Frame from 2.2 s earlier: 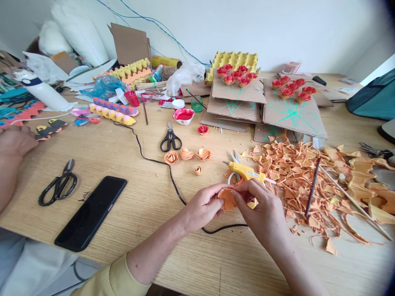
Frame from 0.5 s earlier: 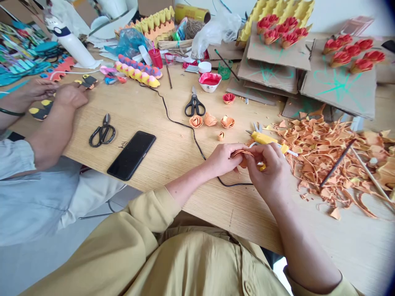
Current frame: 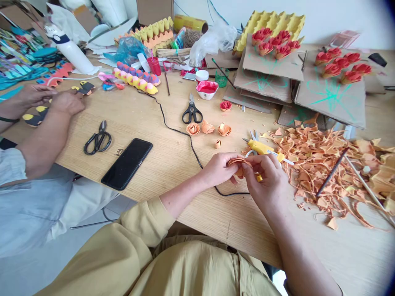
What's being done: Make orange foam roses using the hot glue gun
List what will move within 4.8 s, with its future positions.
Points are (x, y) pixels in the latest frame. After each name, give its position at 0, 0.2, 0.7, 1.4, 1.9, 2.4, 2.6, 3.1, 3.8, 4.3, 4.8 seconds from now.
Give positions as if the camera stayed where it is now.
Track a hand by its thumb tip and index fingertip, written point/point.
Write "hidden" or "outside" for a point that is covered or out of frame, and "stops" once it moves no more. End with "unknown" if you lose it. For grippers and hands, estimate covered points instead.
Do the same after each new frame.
yellow hot glue gun: (264, 150) (264, 150) (264, 150) (264, 150) (264, 150) (264, 150) (264, 150) (263, 153) (266, 151) (268, 145) (282, 139)
orange foam rose outer petals: (238, 165) (238, 163) (239, 160) (241, 160) (241, 166) (230, 166) (228, 167) (226, 159) stops
left hand: (241, 165)/(251, 165) (239, 166)/(248, 166) (239, 162)/(248, 160) (240, 162)/(247, 162) (235, 168)/(247, 169) (227, 166)/(234, 168) (226, 163)/(230, 157) (225, 158)/(225, 150) (229, 174)/(232, 158) (231, 176)/(232, 157) (216, 145)/(220, 133)
right hand: (247, 164)/(246, 163) (247, 164)/(243, 162) (249, 160)/(246, 159) (249, 162)/(245, 160) (246, 165)/(244, 166) (250, 163)/(250, 162) (264, 159)/(266, 159) (257, 166)/(269, 160) (268, 159)/(277, 162) (274, 158)/(264, 160) (287, 153)/(266, 153)

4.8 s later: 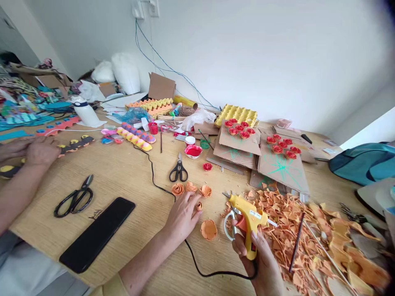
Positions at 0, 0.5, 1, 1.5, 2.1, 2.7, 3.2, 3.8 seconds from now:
yellow hot glue gun: (249, 214) (246, 217) (238, 224) (238, 228) (239, 227) (241, 235) (243, 231) (246, 225)
small orange foam bud: (199, 206) (199, 206) (202, 201) (202, 203) (201, 203) (214, 237) (212, 227) (214, 228)
left hand: (199, 209)/(203, 197) (199, 208)/(201, 206) (200, 201)/(202, 196) (200, 202)/(203, 199) (201, 204)/(202, 199) (217, 242)/(217, 240) (213, 234)/(214, 227) (216, 236)/(216, 227)
right hand: (254, 231)/(240, 226) (250, 234)/(235, 223) (249, 237)/(227, 233) (243, 241)/(229, 247) (246, 242)/(236, 256) (222, 243)/(223, 241) unknown

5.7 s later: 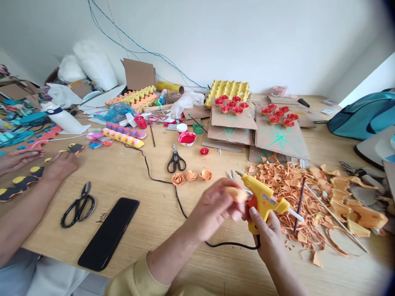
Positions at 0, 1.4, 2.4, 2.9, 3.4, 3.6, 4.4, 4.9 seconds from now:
small orange foam bud: (236, 194) (208, 184) stops
left hand: (231, 194)/(238, 190) (208, 182)/(211, 178) (205, 182)/(211, 181) (203, 182)/(209, 180) (204, 183)/(209, 181) stops

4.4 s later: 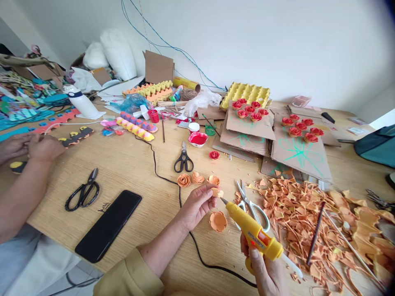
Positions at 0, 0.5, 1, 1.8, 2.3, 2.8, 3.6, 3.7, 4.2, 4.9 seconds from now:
yellow hot glue gun: (253, 233) (253, 234) (252, 234) (257, 210) (253, 209) stops
small orange foam bud: (217, 192) (219, 194) (217, 194) (200, 178) (218, 192) (238, 212) (236, 224) (230, 225) (224, 224) (222, 220)
left hand: (213, 191)/(218, 189) (216, 193)/(220, 191) (216, 192)/(219, 191) (196, 180)/(200, 174) (215, 193)/(216, 186) (233, 220)/(237, 204) (218, 235)/(223, 209) (217, 235)/(223, 213) (215, 232)/(229, 216) (219, 229)/(227, 213)
right hand: (249, 250)/(240, 247) (250, 249)/(241, 248) (250, 250)/(241, 246) (256, 219)/(256, 227) (253, 217)/(258, 217) (249, 226)/(245, 216) (244, 231)/(236, 220) (237, 232)/(230, 221) (231, 231)/(223, 220) (232, 230)/(223, 219)

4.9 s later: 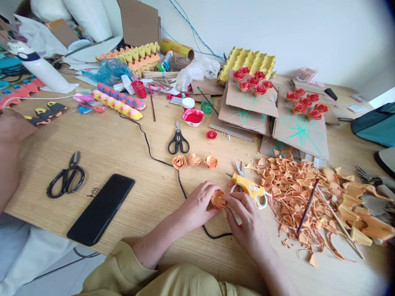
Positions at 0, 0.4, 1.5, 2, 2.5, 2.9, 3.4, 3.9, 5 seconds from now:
right hand: (230, 208)/(221, 199) (228, 206)/(218, 198) (223, 204)/(216, 200) (222, 205)/(216, 200) (224, 204)/(219, 197) (220, 204)/(215, 200) (220, 204)/(215, 201) (229, 204)/(223, 196) (223, 205)/(219, 197)

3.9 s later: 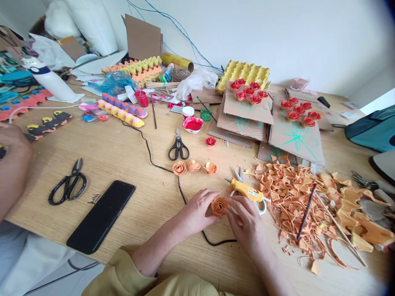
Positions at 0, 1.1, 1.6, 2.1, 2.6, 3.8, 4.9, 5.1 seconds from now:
orange foam rose outer petals: (218, 206) (216, 205) (200, 182) (200, 182) (200, 182) (202, 183) (206, 149) (205, 152)
small orange foam bud: (219, 206) (217, 205) (200, 182) (200, 181) (200, 181) (202, 183) (206, 149) (206, 153)
left hand: (217, 217)/(224, 197) (214, 211)/(222, 197) (199, 188)/(201, 174) (172, 164)/(175, 166) (192, 166)/(195, 167) (204, 192)/(208, 177) (205, 157)/(208, 149) (206, 160)/(208, 150)
right hand: (229, 209)/(222, 201) (223, 211)/(219, 202) (229, 213)/(225, 209) (240, 211)/(234, 208) (240, 212)/(233, 209) (239, 213)/(231, 210) (240, 215)/(234, 214) (240, 214)/(233, 214)

